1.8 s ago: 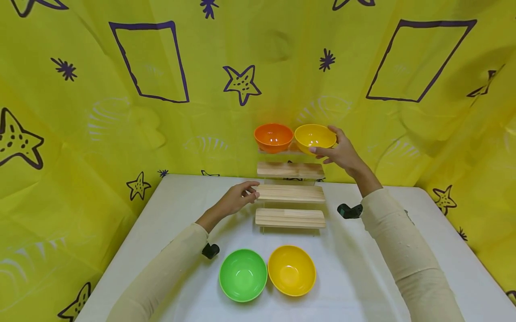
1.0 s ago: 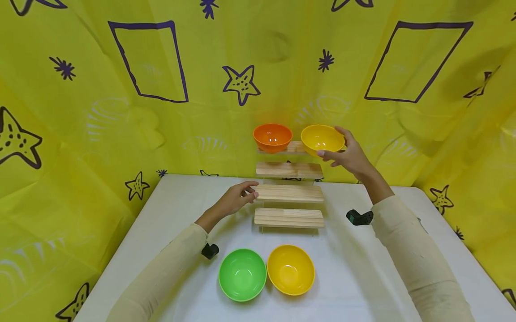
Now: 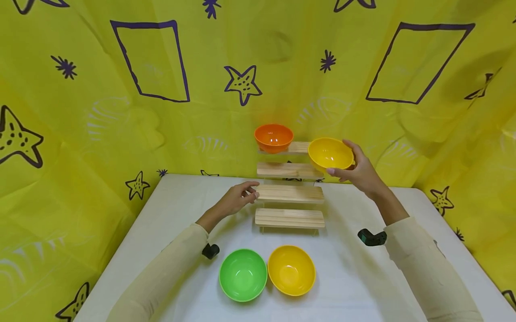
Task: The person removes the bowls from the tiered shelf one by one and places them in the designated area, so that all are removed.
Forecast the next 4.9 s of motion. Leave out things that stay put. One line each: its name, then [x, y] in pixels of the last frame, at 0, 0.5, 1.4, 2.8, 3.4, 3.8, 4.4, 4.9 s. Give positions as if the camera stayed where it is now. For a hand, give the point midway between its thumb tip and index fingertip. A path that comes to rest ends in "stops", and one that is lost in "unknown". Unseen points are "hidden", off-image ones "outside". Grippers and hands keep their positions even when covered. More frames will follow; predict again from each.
yellow plastic bowl: [331, 154] [333, 165] [338, 182] [340, 209] [341, 218] [341, 227] [341, 240] [342, 254]
right hand: [341, 154] [344, 165] [348, 183] [350, 209] [350, 220] [350, 228] [349, 241] [350, 254]

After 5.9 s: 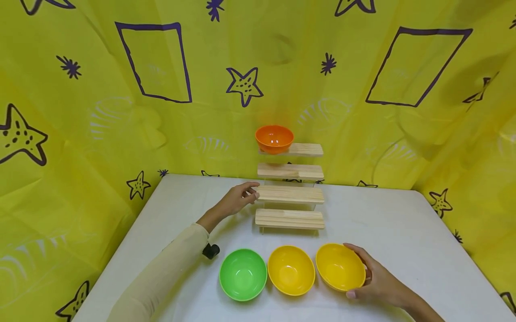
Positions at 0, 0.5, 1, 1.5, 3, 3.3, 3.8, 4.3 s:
right hand: [349, 267] [348, 269] [350, 269] [365, 257] [310, 174] [303, 162] [301, 149] [298, 139]

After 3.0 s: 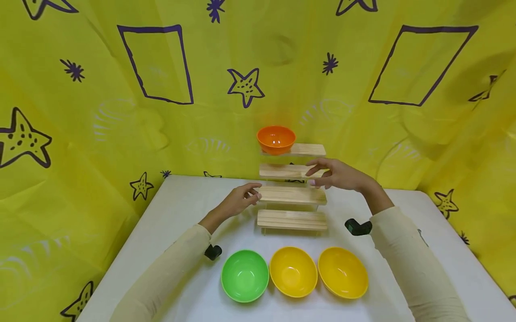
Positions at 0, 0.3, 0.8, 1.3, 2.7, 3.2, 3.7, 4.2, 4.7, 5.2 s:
orange plastic bowl: [277, 140] [277, 140] [277, 140] [277, 140] [277, 140] [278, 143] [284, 147] [290, 154] [295, 158] [305, 167]
right hand: [312, 175] [305, 163] [303, 150] [300, 140] [286, 137] [287, 140] [294, 145] [299, 153] [305, 159] [314, 168]

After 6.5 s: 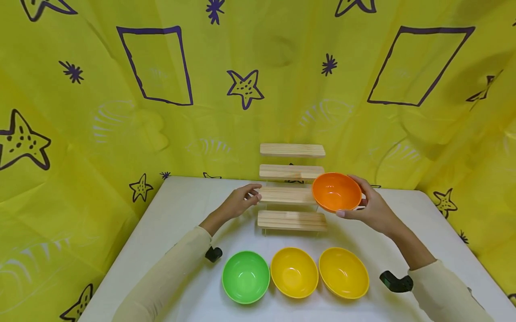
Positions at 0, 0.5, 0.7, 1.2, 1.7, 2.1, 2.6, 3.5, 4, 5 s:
orange plastic bowl: [336, 193] [354, 211] [362, 218] [375, 237] [384, 253] [393, 262] [395, 272] stops
left hand: [266, 192] [265, 192] [265, 192] [265, 192] [265, 191] [265, 192] [266, 191] [265, 191] [265, 191] [243, 194]
right hand: [346, 194] [364, 212] [372, 220] [385, 238] [395, 254] [403, 261] [404, 271] [407, 275] [406, 276] [423, 232]

